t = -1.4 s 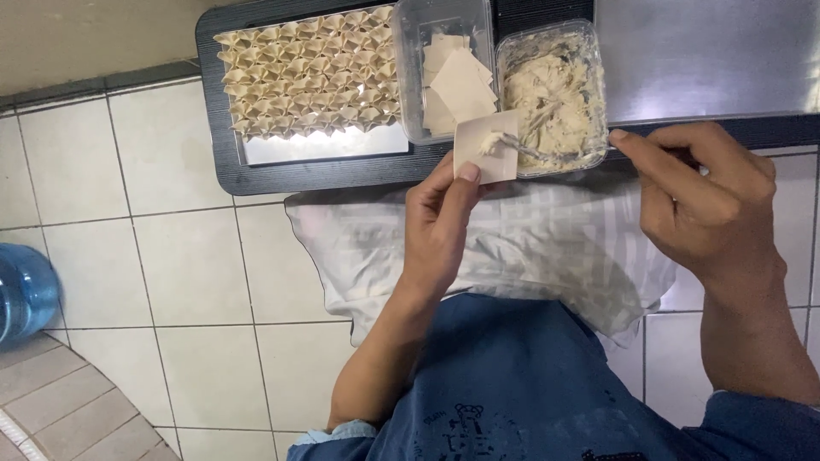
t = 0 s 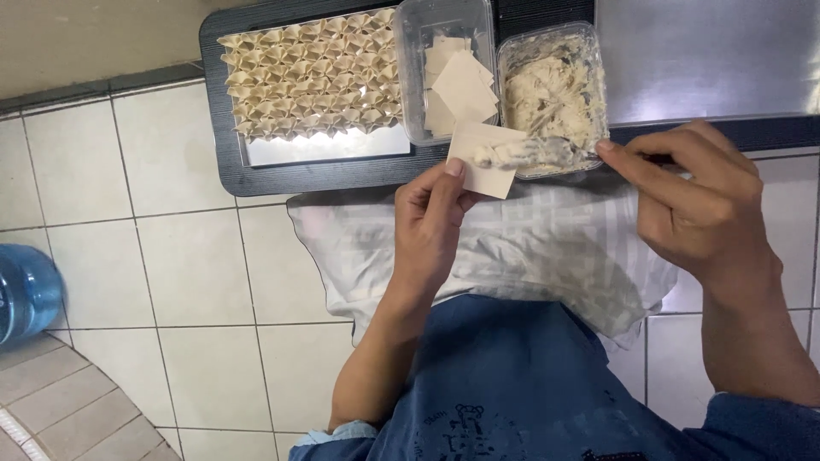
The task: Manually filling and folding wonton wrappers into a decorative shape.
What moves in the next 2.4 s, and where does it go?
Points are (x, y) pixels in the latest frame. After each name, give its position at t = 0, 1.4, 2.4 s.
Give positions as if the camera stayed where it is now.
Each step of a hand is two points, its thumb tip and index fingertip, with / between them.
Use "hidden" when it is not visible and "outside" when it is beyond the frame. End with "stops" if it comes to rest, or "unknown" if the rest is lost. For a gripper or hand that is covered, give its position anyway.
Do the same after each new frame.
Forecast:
left hand: (455, 169)/(479, 194) (455, 164)/(484, 163) (459, 162)/(483, 147)
right hand: (663, 173)/(605, 151) (670, 160)/(625, 152) (667, 159)/(615, 152)

